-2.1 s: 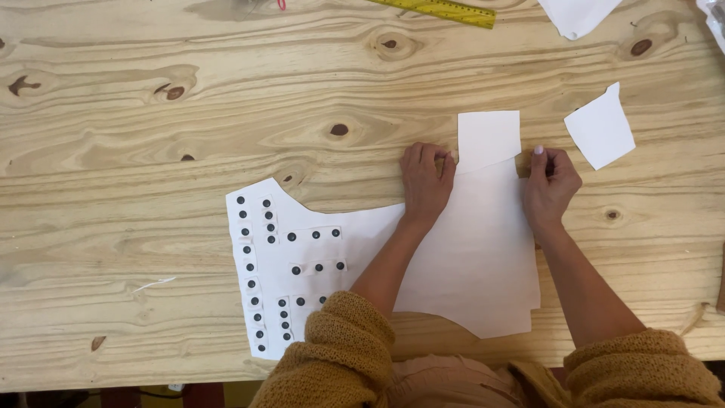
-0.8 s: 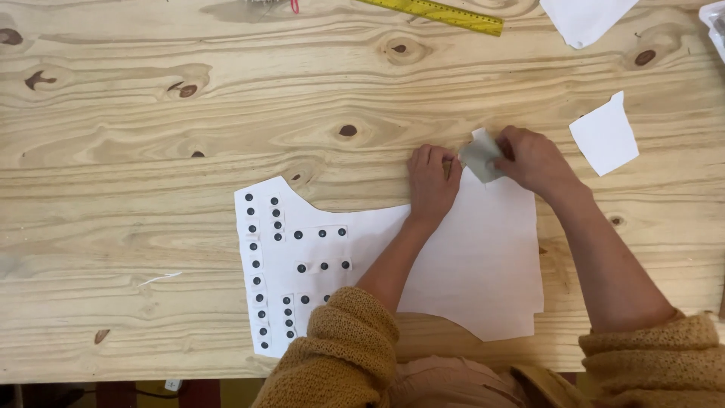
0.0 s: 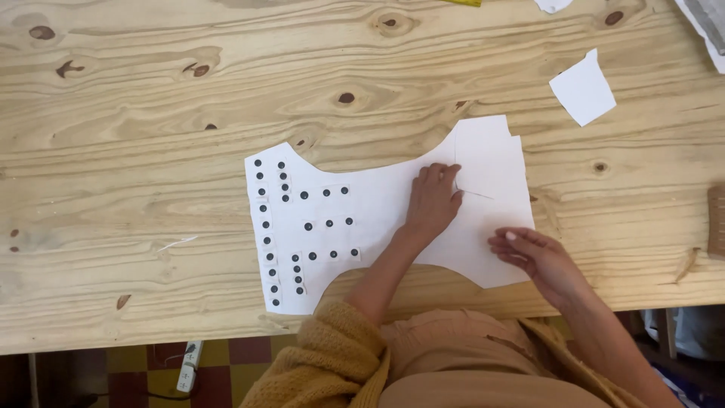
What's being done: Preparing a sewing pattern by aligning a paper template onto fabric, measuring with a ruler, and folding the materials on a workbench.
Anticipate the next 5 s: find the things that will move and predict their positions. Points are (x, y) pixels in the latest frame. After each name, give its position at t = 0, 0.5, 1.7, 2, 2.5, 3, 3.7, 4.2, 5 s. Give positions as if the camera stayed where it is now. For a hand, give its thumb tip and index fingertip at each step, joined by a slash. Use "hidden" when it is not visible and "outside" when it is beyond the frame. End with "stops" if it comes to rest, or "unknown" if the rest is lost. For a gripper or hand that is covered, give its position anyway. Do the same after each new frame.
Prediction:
small white fabric tab: hidden hidden (503, 270) (501, 278) (506, 251) (498, 248) (500, 256) stops
left hand: (458, 190)/(459, 171) (501, 261)/(493, 258) (481, 239)/(486, 237) (478, 232)/(487, 230) (496, 245)/(493, 236) (488, 249)/(483, 229) (486, 240)/(483, 234) stops
right hand: (511, 236)/(499, 232) (524, 241)/(518, 242) (508, 268)/(507, 252) (512, 277)/(512, 264) (514, 242)/(520, 238) (517, 236)/(522, 231) (521, 238)/(527, 231) (523, 231)/(527, 220) (522, 228)/(524, 223)

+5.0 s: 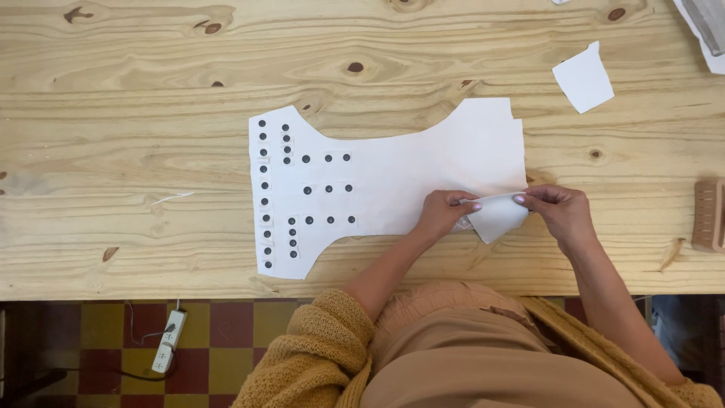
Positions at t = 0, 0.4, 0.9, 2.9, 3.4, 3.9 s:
large white fabric piece with black snaps: (389, 187) (390, 185) (375, 181) (299, 185) stops
small white fabric tab: (496, 216) (493, 196) (478, 175) hidden hidden hidden
left hand: (480, 205)/(480, 201) (472, 185)/(473, 180) (462, 179)/(458, 157) unknown
right hand: (517, 197)/(520, 193) (510, 183)/(515, 178) (486, 145)/(488, 143) outside outside outside

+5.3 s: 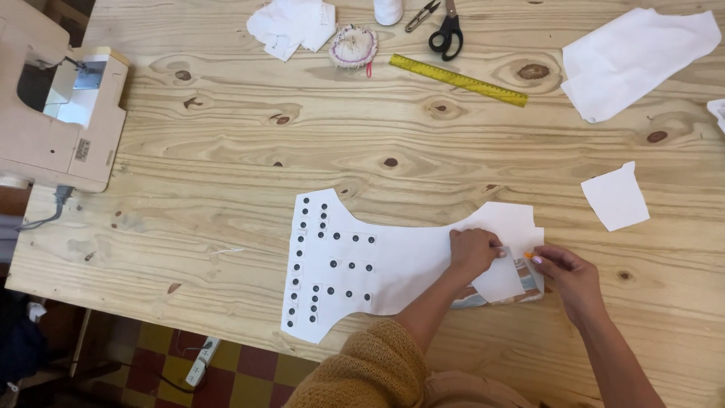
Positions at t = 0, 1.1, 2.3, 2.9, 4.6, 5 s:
small white fabric tab: (497, 279) (501, 278) (494, 269) (488, 275) hidden (481, 258)
orange sewing clip: (530, 255) (515, 255) (510, 247) stops
left hand: (501, 251)/(502, 247) (503, 250)/(503, 247) (468, 258)/(464, 251) (468, 265)/(459, 264) unknown
right hand: (533, 259)/(539, 248) (524, 257)/(524, 250) (532, 264)/(532, 254) (480, 249)/(469, 238) outside unknown

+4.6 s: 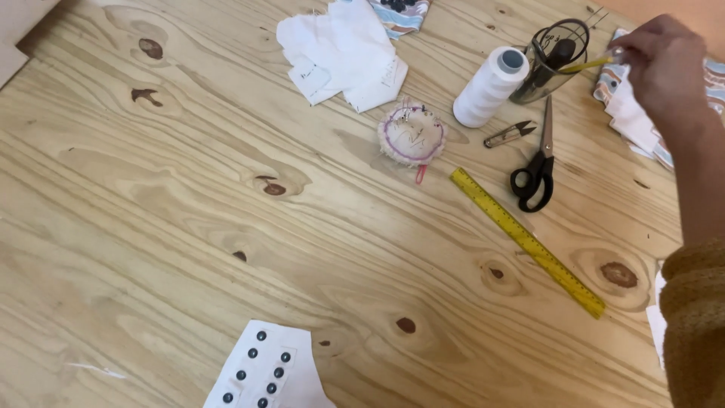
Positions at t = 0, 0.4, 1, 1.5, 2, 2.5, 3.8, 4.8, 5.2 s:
yellow ruler: (528, 243) (528, 243) (528, 243) (528, 243) (528, 243) (528, 243) (528, 243) (552, 227) (622, 383)

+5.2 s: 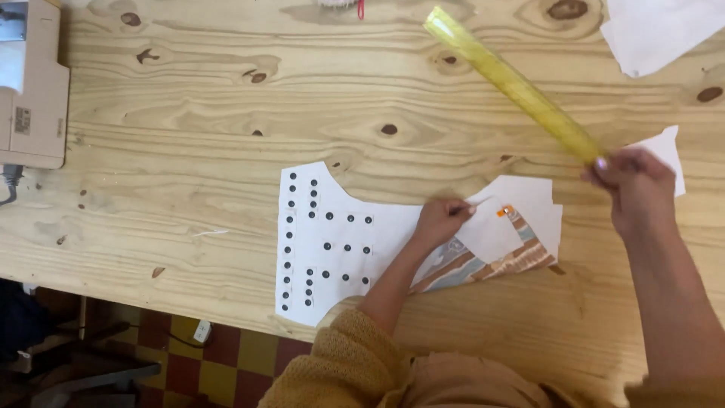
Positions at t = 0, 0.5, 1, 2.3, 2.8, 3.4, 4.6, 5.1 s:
large white fabric piece with black snaps: (402, 240) (405, 256) stops
yellow ruler: (519, 91) (522, 301) (529, 308) (535, 302) (522, 293) (520, 289) (519, 290) (529, 292)
left hand: (472, 210)/(468, 213) (473, 201)/(466, 220) (481, 219)/(478, 218) (473, 230)/(471, 210) (478, 259)/(482, 244) (477, 259)/(482, 244) (475, 259)/(480, 244) (453, 258)/(454, 236)
right hand: (593, 165)/(608, 163) (562, 367)/(571, 368) (562, 370)/(569, 369) (491, 302)/(494, 271) (497, 306)/(496, 276) (498, 306)/(495, 277) (504, 306)/(496, 279) (545, 324)/(554, 303)

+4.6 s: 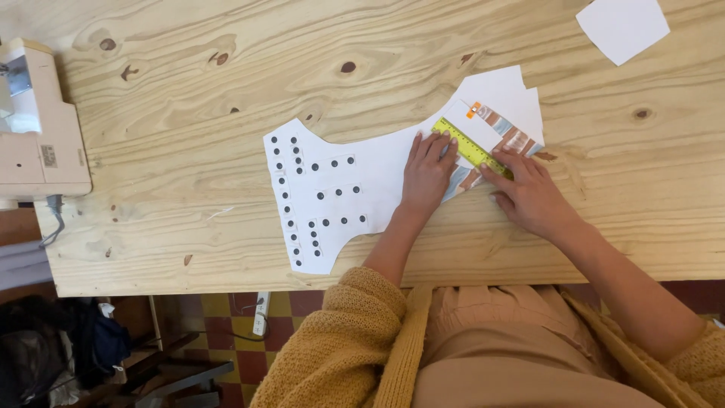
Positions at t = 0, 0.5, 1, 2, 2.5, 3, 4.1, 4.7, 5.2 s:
large white fabric piece with black snaps: (393, 176) (393, 176) (389, 178) (376, 190) (375, 191) (380, 189) (379, 187) (388, 183) (395, 173)
small white fabric tab: (473, 131) (473, 131) (468, 141) (504, 178) (503, 179) (470, 178) (479, 180) (485, 195) (483, 196)
yellow ruler: (496, 168) (509, 166) (625, 109) (637, 132) stops
left hand: (455, 158)/(456, 140) (431, 161)/(427, 139) (439, 160)/(429, 144) (456, 198)/(457, 205) (454, 198)/(453, 203) (461, 187)/(456, 174) (458, 187)/(459, 171) (460, 180)/(459, 166) (449, 205)/(450, 198)
right hand: (497, 198)/(483, 173) (541, 202)/(543, 177) (633, 150)/(627, 125) (540, 161)/(522, 170) (537, 164)/(518, 172) (472, 181)/(457, 177) (474, 178)/(465, 169) (508, 162)/(492, 143) (471, 184)/(460, 162)

